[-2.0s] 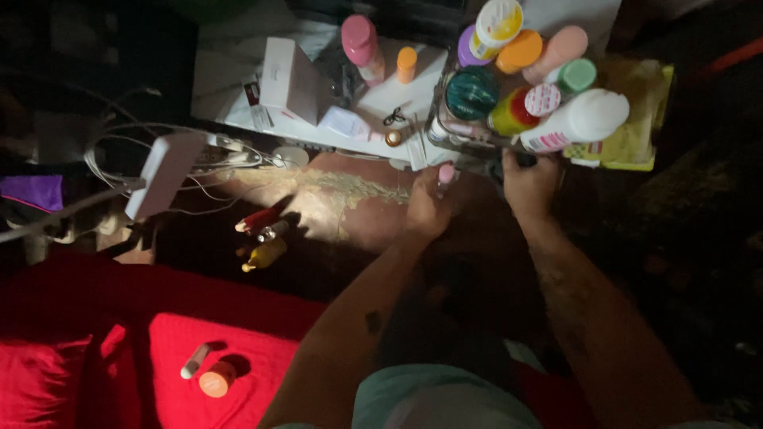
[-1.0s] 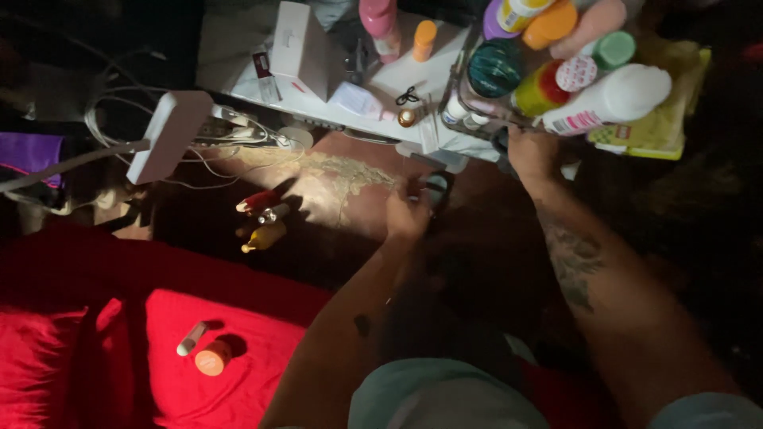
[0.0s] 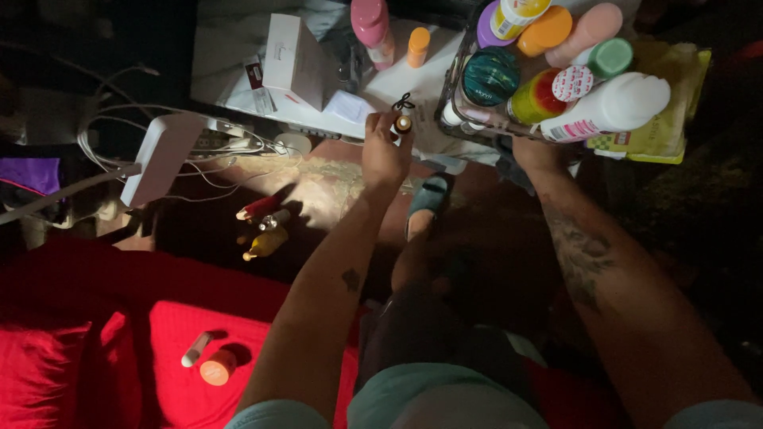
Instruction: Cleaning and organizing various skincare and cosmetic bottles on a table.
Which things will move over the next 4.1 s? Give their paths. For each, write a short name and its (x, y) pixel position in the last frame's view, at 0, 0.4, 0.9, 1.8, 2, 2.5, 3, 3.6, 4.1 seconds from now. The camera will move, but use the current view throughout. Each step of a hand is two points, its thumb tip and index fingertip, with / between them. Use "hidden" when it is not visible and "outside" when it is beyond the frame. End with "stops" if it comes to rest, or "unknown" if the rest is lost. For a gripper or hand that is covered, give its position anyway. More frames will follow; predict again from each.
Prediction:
amber dropper bottle with gold collar: (402, 125) (411, 140) (526, 148) (504, 143) hidden hidden hidden hidden hidden
pale lavender tube: (348, 107) (348, 107) (348, 107) (348, 107) (348, 107) (348, 107) (339, 99) (419, 147) (528, 139)
dark grey cloth: (510, 164) (523, 183) (518, 195) (504, 179) (488, 173) (508, 229) (493, 254) (490, 235) (524, 183)
left hand: (410, 133)/(399, 113) (416, 138)/(408, 124) (523, 142)/(513, 128) (493, 148)/(484, 131) (445, 166)/(438, 154) (371, 160)/(359, 144) (356, 125)/(371, 94) (431, 168)/(442, 151) (477, 190)/(488, 127)
right hand: (508, 121)/(523, 112) (521, 146)/(541, 134) (501, 176)/(510, 151) (488, 151)/(491, 135) (481, 144)/(488, 132) (511, 201)/(509, 193) (491, 225)/(492, 222) (491, 205)/(498, 183) (531, 155)/(547, 134)

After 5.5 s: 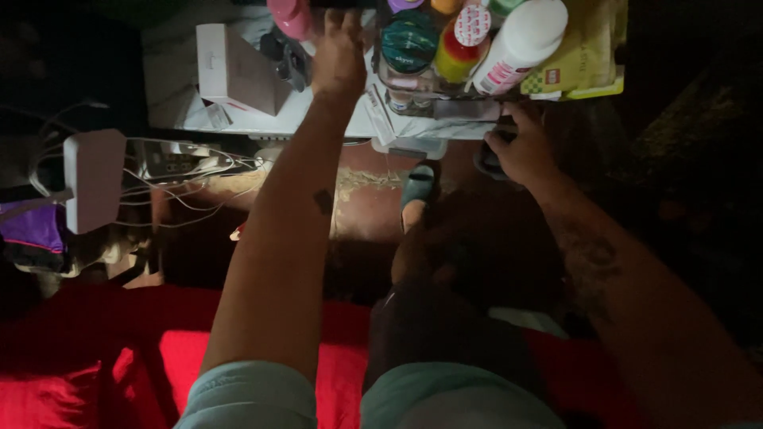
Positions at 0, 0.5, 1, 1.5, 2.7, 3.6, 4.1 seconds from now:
small orange tube: hidden (345, 64) (458, 123) hidden outside stops
two-tier organizer rack of toiletries: (465, 69) (465, 69) (465, 69) (465, 69) (462, 66) (467, 61) (475, 40)
dark grey cloth: (490, 158) (494, 160) (500, 158) hidden (509, 166) (519, 154) (525, 134)
left hand: (354, 44)/(356, 7) (335, 65)/(327, 47) (446, 138)/(451, 111) (481, 124)/(480, 124) (398, 129)/(378, 112) (401, 119)/(387, 106) (409, 103)/(395, 91)
right hand: (488, 137)/(503, 105) (487, 138)/(506, 100) (491, 135)/(503, 103) (491, 119)/(492, 112) (510, 138)/(534, 107) (521, 125)/(530, 115) (524, 102)/(534, 94)

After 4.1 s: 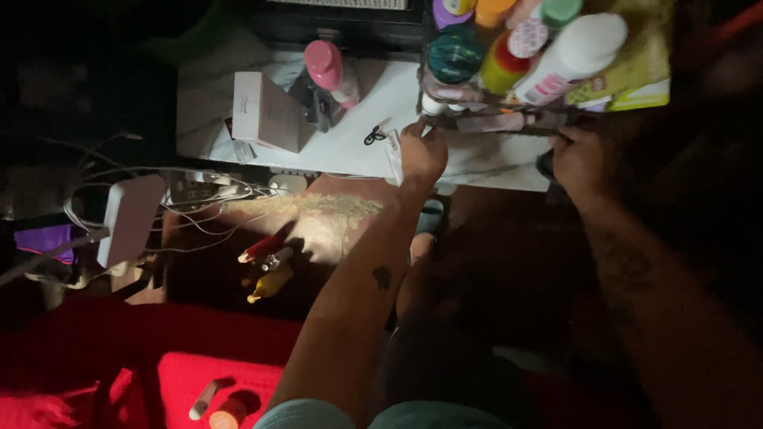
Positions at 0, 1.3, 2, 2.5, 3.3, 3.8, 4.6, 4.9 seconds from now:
two-tier organizer rack of toiletries: (510, 79) (502, 49) outside outside outside outside stops
dark grey cloth: (548, 167) (547, 149) (560, 104) (557, 84) (554, 76) (558, 91) (478, 96) (537, 153)
left hand: (438, 131)/(424, 118) (441, 99)/(428, 82) (459, 74)/(444, 41) (470, 73)/(448, 30) (469, 44)/(463, 26) (446, 75)/(438, 53) (380, 213)/(378, 203) (389, 223)/(388, 214)
right hand: (550, 137)/(559, 130) (553, 123)/(560, 120) (568, 73)/(576, 69) (564, 52)/(575, 49) (563, 45)/(571, 40) (571, 56)/(594, 52) (458, 131)/(466, 91) (535, 178)/(540, 151)

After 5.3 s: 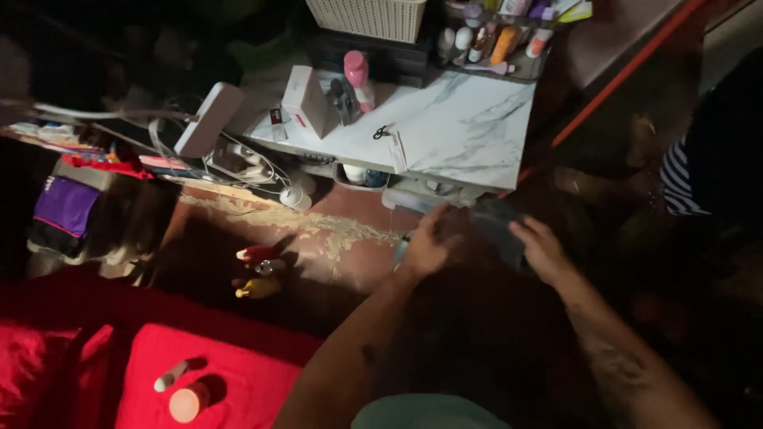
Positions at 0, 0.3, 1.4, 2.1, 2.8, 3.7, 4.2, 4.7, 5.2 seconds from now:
dark grey cloth: (491, 229) (477, 238) (458, 201) (483, 195) (456, 153) (433, 135) stops
slim white sachet: (397, 150) (397, 150) (397, 150) (397, 150) (383, 154) (390, 129) (469, 91) (521, 47) (504, 57)
left hand: (456, 232)/(446, 206) (464, 234)/(469, 214) (424, 173)/(423, 180) (469, 169)/(483, 180) (389, 170)/(384, 145) (391, 148)/(401, 139) (459, 111)/(473, 92) (477, 109)/(477, 85) (478, 92)/(473, 78)
right hand: (517, 224)/(516, 221) (499, 225)/(489, 225) (498, 183)/(508, 184) (523, 172)/(511, 180) (446, 173)/(450, 148) (420, 135)/(423, 115) (474, 113)/(477, 106) (536, 76)/(541, 70) (516, 85)/(520, 77)

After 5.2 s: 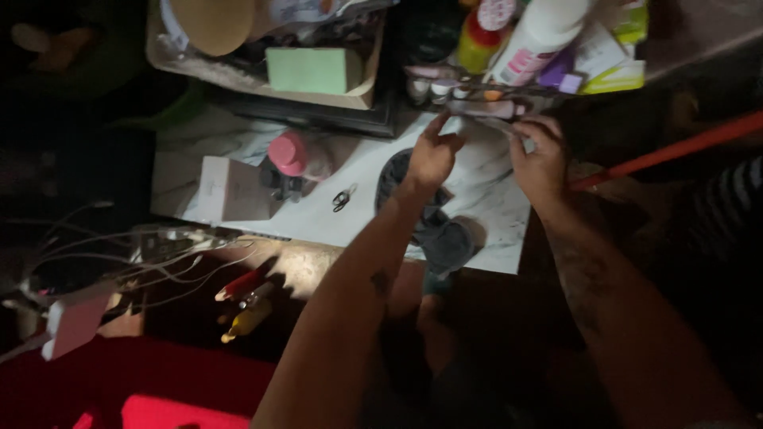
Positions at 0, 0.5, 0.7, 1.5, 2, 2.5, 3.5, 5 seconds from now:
dark grey cloth: (427, 212) (427, 212) (395, 213) (359, 229) (441, 201) (418, 166) (395, 197) (383, 205)
slim white sachet: (497, 124) (464, 138) stops
black hair tie: (342, 200) (342, 200) (342, 200) (306, 315) (338, 208) (359, 195) (352, 191) (352, 188)
left hand: (462, 140)/(452, 113) (338, 256)/(335, 247) (322, 254)/(315, 243) (303, 323)/(302, 320) (331, 217)/(331, 213) (353, 210)/(349, 197) (350, 206)/(345, 192) (348, 202)/(343, 190)
right hand: (515, 135)/(519, 125) (429, 229)/(431, 213) (387, 252)/(382, 223) (363, 267)/(353, 239) (410, 240)/(425, 204) (395, 189)/(412, 150) (383, 230)/(387, 202) (364, 240)/(371, 210)

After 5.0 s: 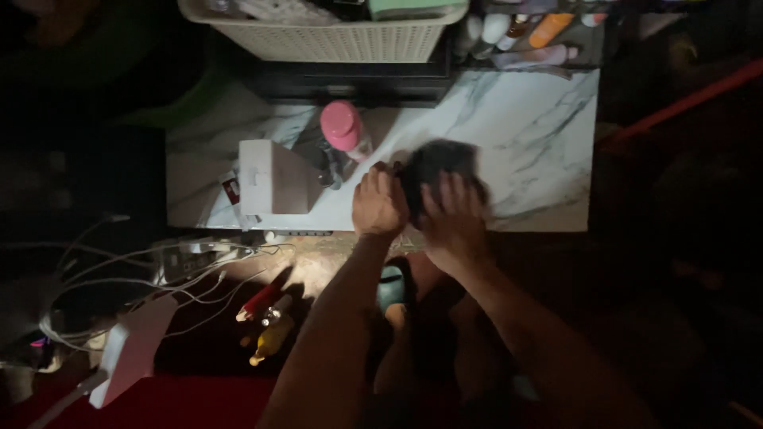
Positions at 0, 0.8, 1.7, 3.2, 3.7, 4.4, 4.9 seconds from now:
dark grey cloth: (441, 176) (496, 176) (419, 180) stops
pink bottle with wide pink cap: (345, 129) (345, 129) (350, 130) (471, 71) stops
clear bottle with dark cap: (325, 163) (325, 163) (325, 163) (325, 163) (325, 169) (524, 91) (521, 91)
left hand: (396, 181)/(388, 170) (401, 184)/(393, 172) (406, 188)/(398, 174) (401, 187)/(398, 172) (376, 192)/(383, 167) (398, 190)/(395, 177) (399, 190)/(395, 177)
right hand: (422, 219)/(426, 185) (470, 210)/(485, 177) (333, 151)/(350, 111) (437, 137)/(464, 108) (317, 194)/(303, 148) (488, 110)/(535, 72) (499, 112)/(530, 80)

